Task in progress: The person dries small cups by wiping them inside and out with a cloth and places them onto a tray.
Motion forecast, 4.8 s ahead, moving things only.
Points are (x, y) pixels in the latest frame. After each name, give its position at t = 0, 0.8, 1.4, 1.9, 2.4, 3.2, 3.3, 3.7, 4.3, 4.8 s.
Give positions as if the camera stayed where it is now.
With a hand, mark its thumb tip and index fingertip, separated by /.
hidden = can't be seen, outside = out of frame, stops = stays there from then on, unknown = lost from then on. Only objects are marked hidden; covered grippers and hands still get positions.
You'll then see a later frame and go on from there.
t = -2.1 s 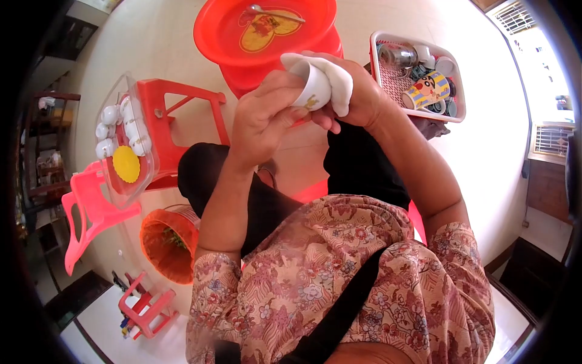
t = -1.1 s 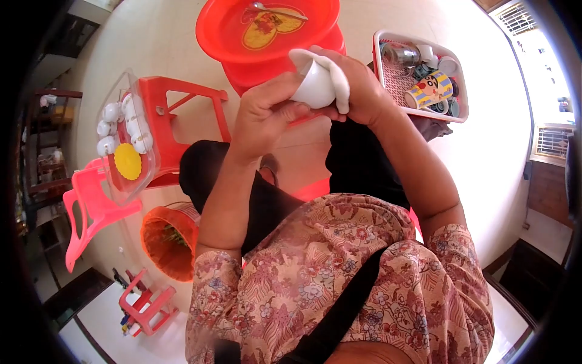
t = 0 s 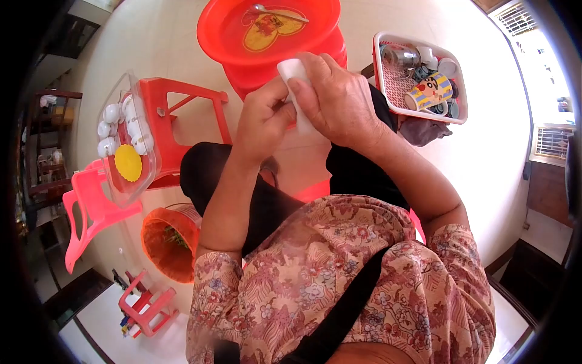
small white porcelain teacup: (290, 96) (282, 72) (287, 72) (289, 75) (298, 76) (288, 69) (286, 70) (291, 71) (284, 68) (279, 69)
white wiping cloth: (296, 82) (305, 85) (311, 88) (312, 79) (324, 78) (319, 80) (314, 82) (324, 79) (306, 88) (303, 92)
left hand: (301, 105)/(308, 90) (280, 82)/(291, 64) (276, 84)/(290, 64) (297, 93)/(300, 70) (300, 93)/(301, 66) (288, 90)/(290, 63) (285, 87)/(289, 63) (287, 92)/(296, 69) (283, 80)/(290, 62) (275, 81)/(284, 62)
right hand: (292, 82)/(304, 64) (299, 65)/(304, 57) (319, 63)/(301, 59) (301, 44)/(290, 61) (316, 42)/(292, 58) (318, 47)/(294, 69) (314, 55)/(297, 71) (330, 40)/(299, 71) (312, 60)/(295, 55) (298, 68)/(294, 59)

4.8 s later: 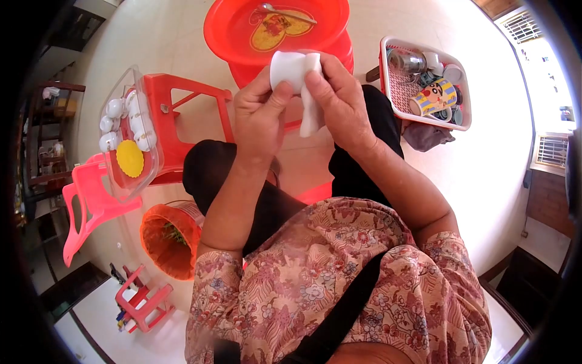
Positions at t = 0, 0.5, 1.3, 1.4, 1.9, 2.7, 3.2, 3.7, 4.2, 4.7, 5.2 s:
small white porcelain teacup: (287, 71) (296, 71) (292, 67) (292, 67) (293, 72) (292, 74) (319, 90) (298, 89) (324, 83) (312, 91) (313, 92)
white wiping cloth: (310, 96) (326, 81) (338, 88) (334, 91) (325, 99) (321, 99) (341, 88) (313, 91) (337, 84) (322, 93) (297, 78)
left hand: (283, 84)/(292, 64) (289, 85)/(296, 63) (294, 86)/(294, 57) (293, 83)/(295, 58) (295, 89)/(297, 67) (287, 84)/(298, 63) (313, 111)/(317, 98) (309, 98)/(312, 89) (321, 105)/(331, 88) (308, 113)/(324, 102) (312, 108)/(315, 92)
right hand: (307, 71)/(303, 61) (326, 48)/(303, 56) (337, 57)/(315, 63) (332, 63)/(314, 62) (321, 71)/(314, 65) (316, 69)/(312, 68) (314, 78)/(310, 62) (306, 78)/(311, 65) (320, 65)/(312, 64) (309, 82)/(304, 74) (302, 89)/(310, 63)

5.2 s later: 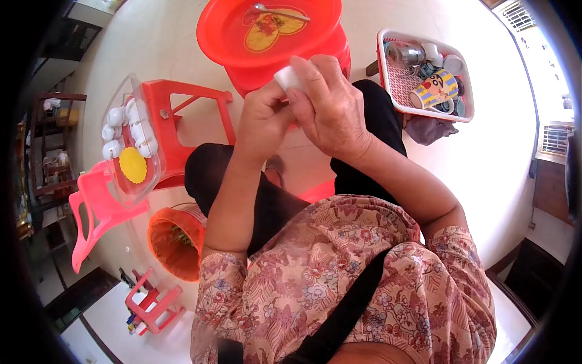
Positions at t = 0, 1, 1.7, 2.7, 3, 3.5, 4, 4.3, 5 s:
small white porcelain teacup: (306, 92) (308, 94) (307, 99) (299, 97) (287, 79) (266, 74) (264, 85) (269, 87) (315, 93)
white wiping cloth: (288, 79) (322, 91) (314, 99) (322, 88) (315, 99) (296, 92) (325, 73) (288, 85) (333, 103)
left hand: (306, 108)/(309, 91) (309, 118)/(313, 106) (312, 116)/(315, 104) (290, 113)/(302, 86) (260, 103)/(284, 71) (246, 92)/(269, 63) (222, 93)/(256, 60) (275, 95)/(281, 82) (322, 116)/(319, 101)
right hand: (294, 89)/(301, 63) (300, 92)/(293, 78) (305, 69)/(304, 81) (305, 63)/(297, 75) (321, 71)/(304, 65) (283, 85)/(292, 52) (324, 46)/(300, 61) (289, 81)/(286, 64) (320, 82)/(311, 98)

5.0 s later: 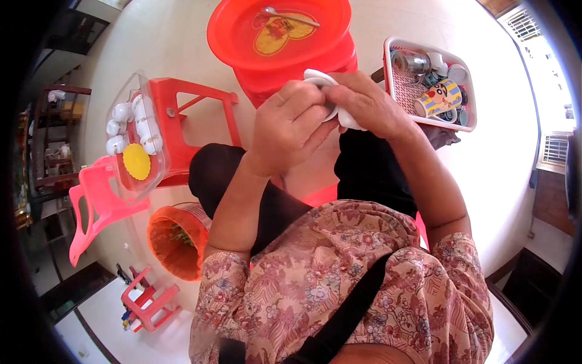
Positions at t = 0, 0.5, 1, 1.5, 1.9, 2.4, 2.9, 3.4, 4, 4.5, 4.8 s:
small white porcelain teacup: (325, 98) (292, 78) (294, 85) (273, 71) (284, 81) (291, 86) (302, 96) (294, 79) (297, 92) (292, 111) (298, 89)
white wiping cloth: (342, 109) (341, 102) (341, 88) (289, 108) (310, 95) (326, 103) (315, 117) (327, 103) (318, 99) (297, 131) (321, 102)
left hand: (331, 121)/(328, 106) (304, 109)/(285, 60) (298, 109)/(289, 59) (259, 87)/(272, 61) (270, 95)/(282, 65) (307, 109)/(298, 63) (298, 92)/(305, 78) (308, 91)/(297, 61) (294, 77)/(297, 77) (273, 80)/(303, 91) (290, 84)/(303, 78)
right hand: (330, 88)/(320, 103) (324, 73)/(312, 97) (317, 113)/(327, 59) (307, 134)/(285, 81) (318, 109)/(314, 86) (321, 93)/(301, 89) (313, 119)/(307, 104) (330, 79)/(302, 95) (306, 109)/(303, 104) (306, 131)/(295, 118) (308, 117)/(302, 109)

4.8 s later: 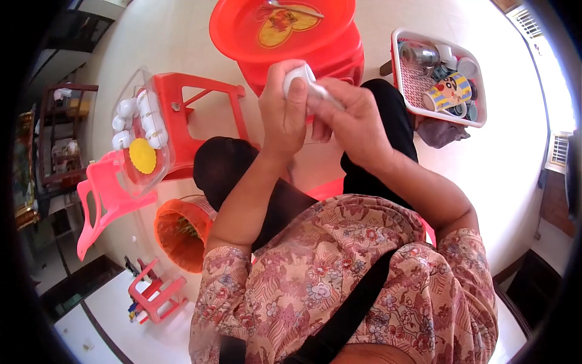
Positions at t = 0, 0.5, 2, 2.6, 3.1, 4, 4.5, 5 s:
small white porcelain teacup: (299, 82) (295, 101) (287, 100) (290, 101) (289, 97) (294, 93) (293, 101) (296, 110)
white wiping cloth: (323, 95) (295, 121) (291, 118) (290, 117) (281, 109) (317, 97) (300, 117) (310, 138)
left hand: (290, 77)/(305, 70) (274, 71)/(300, 85) (260, 70)/(292, 85) (266, 69)/(301, 93) (259, 68)/(295, 78) (265, 64)/(308, 83) (279, 67)/(301, 83) (286, 75)/(302, 95)
right hand: (310, 110)/(304, 102) (310, 126)/(296, 111) (313, 122)/(291, 107) (316, 127)/(300, 114) (312, 125)/(296, 112) (304, 111)/(301, 101) (326, 122)/(311, 112) (328, 144)/(298, 123)

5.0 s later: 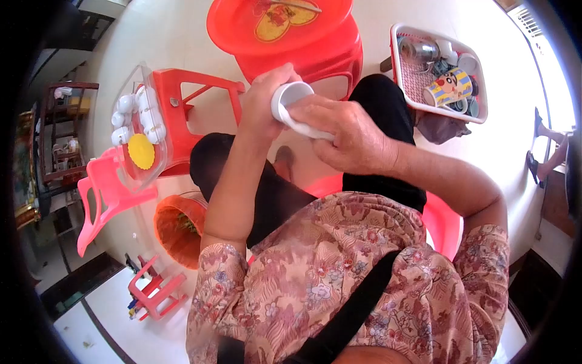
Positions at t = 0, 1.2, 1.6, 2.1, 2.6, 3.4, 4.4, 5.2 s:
small white porcelain teacup: (291, 101) (290, 96) (298, 101) (301, 103) (302, 96) (306, 94) (310, 105) (287, 79)
white wiping cloth: (305, 128) (316, 92) (307, 80) (305, 83) (322, 86) (323, 126) (331, 104) (328, 116)
left hand: (281, 67)/(297, 86) (274, 62)/(294, 80) (289, 69)/(302, 87) (286, 67)/(305, 83) (284, 65)/(313, 90) (286, 73)/(299, 91) (296, 75)/(316, 96) (271, 62)/(276, 72)
right hand: (323, 135)/(292, 113) (302, 86)/(322, 72) (305, 95)/(315, 80) (305, 93)/(314, 83) (314, 88)/(323, 82) (309, 94)/(304, 100) (318, 101)/(332, 92) (319, 109)/(318, 108)

